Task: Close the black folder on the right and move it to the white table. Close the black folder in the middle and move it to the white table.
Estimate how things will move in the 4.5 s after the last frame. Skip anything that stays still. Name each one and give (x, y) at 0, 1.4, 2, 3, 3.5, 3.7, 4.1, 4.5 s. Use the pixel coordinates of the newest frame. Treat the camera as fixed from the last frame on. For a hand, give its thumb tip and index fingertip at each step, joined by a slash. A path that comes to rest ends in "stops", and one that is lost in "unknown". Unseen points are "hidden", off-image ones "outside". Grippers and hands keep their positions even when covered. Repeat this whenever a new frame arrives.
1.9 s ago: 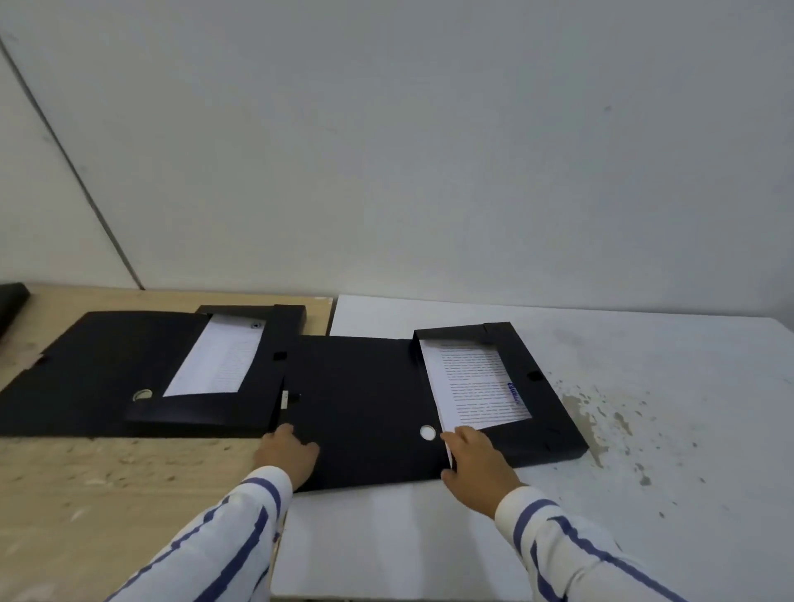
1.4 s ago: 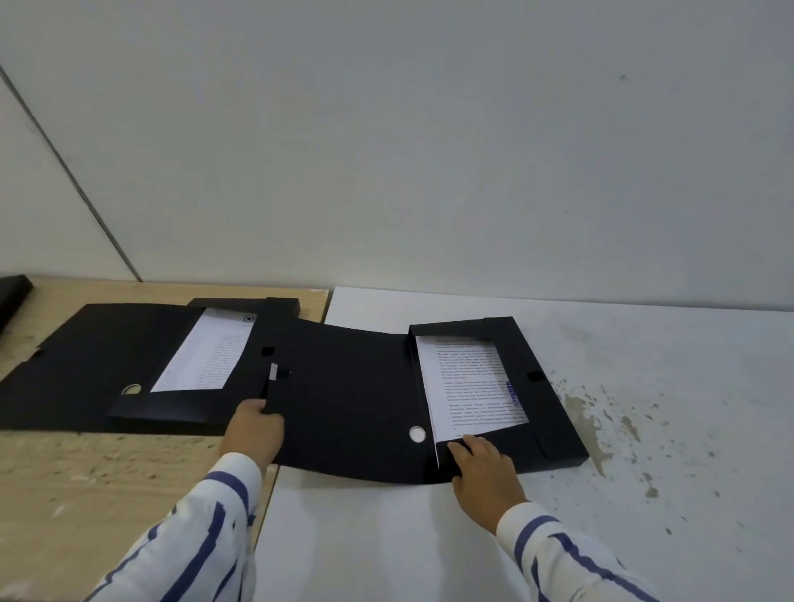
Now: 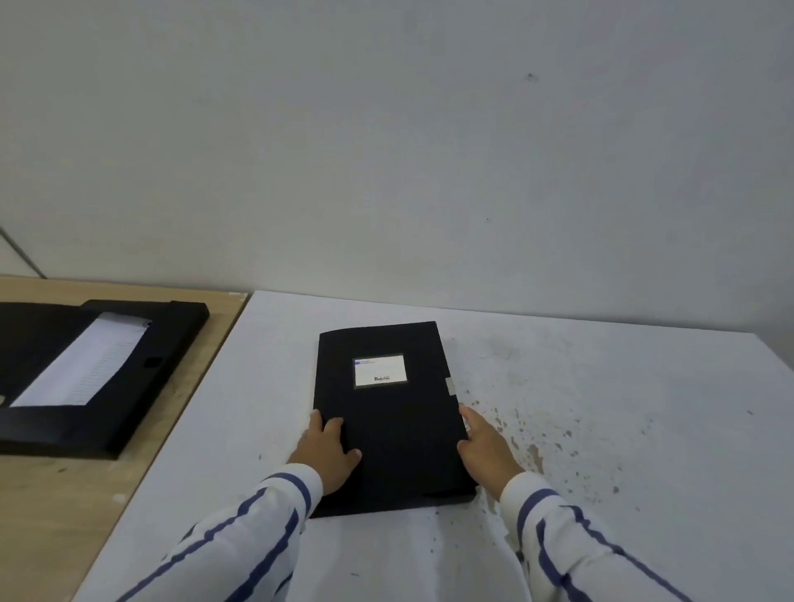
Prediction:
black box folder: (391, 416) (469, 369) (472, 364) (236, 327) stops
black box folder: (87, 372) (87, 372) (87, 372) (87, 372) (87, 372) (87, 372) (87, 372) (118, 383)
left hand: (360, 446)/(340, 414) (436, 399)/(415, 375) (423, 392)/(395, 370) (37, 498)/(18, 458) outside outside outside outside
right hand: (462, 439)/(456, 407) (507, 414)/(524, 392) (476, 401)/(489, 369) (71, 502)/(90, 449) outside outside outside outside

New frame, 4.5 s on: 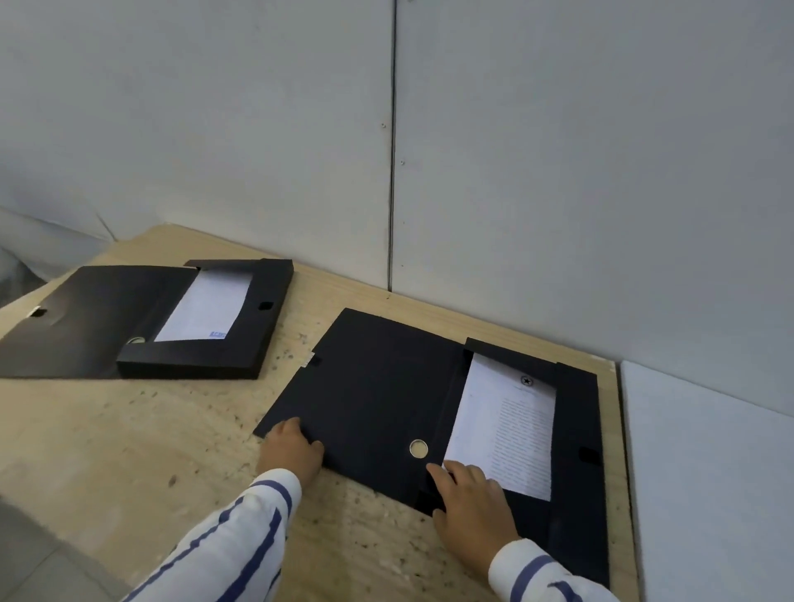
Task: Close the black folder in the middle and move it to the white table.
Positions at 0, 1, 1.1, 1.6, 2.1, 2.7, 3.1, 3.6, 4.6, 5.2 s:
black box folder: (453, 422) (496, 434) (501, 443) (516, 434) (508, 450) (508, 448) (569, 463) (743, 516) (789, 515) outside
left hand: (316, 440)/(297, 421) (404, 336)/(412, 352) (448, 358)/(453, 369) (493, 438)/(476, 399) (483, 450)/(456, 396) (464, 454)/(452, 421) (533, 470)/(516, 429) (727, 536)/(683, 483) (767, 530)/(724, 486) (676, 492)/(636, 441)
right hand: (433, 502)/(429, 459) (452, 460)/(460, 434) (479, 439)/(483, 420) (605, 448)/(617, 415) (557, 489)/(596, 466) (562, 515)/(582, 500) (654, 555)/(664, 534) outside outside (726, 522)/(724, 481)

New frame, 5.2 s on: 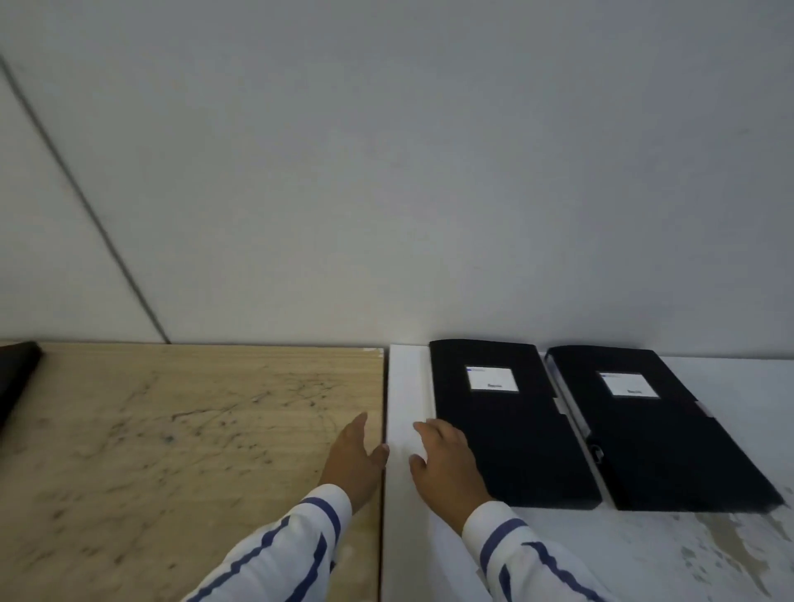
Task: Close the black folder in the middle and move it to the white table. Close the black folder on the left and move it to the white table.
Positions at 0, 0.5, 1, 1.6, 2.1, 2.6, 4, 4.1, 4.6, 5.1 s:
black box folder: (15, 372) (15, 372) (15, 372) (15, 372) outside outside outside outside outside outside
left hand: (384, 440)/(362, 409) (104, 519)/(96, 477) outside outside outside outside outside outside outside outside
right hand: (411, 449)/(415, 417) (123, 537)/(137, 488) outside outside outside outside outside outside outside outside

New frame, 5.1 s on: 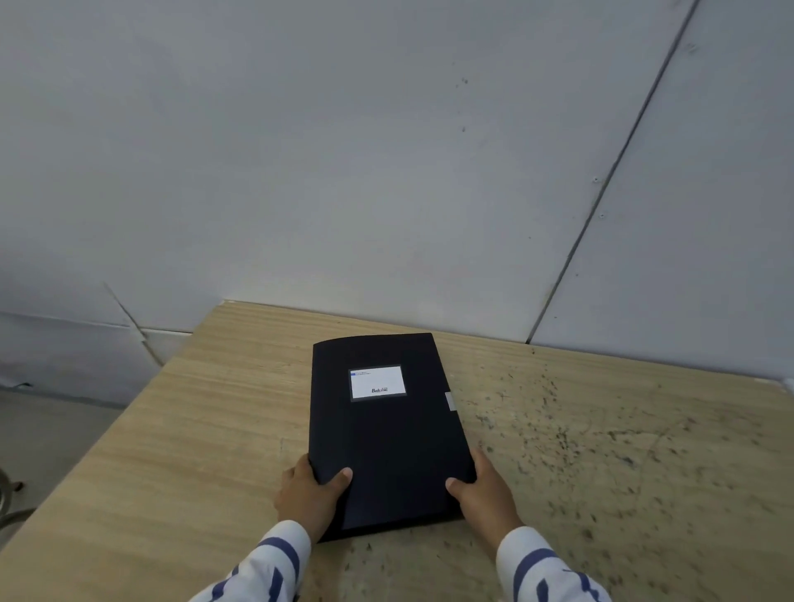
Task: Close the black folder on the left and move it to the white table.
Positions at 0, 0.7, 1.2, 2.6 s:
black box folder: (387, 432) (575, 455) outside outside
left hand: (348, 470)/(319, 465) (533, 485)/(493, 468) (762, 504)/(698, 484) outside/(777, 458)
right hand: (448, 481)/(452, 443) (655, 530)/(647, 487) outside outside

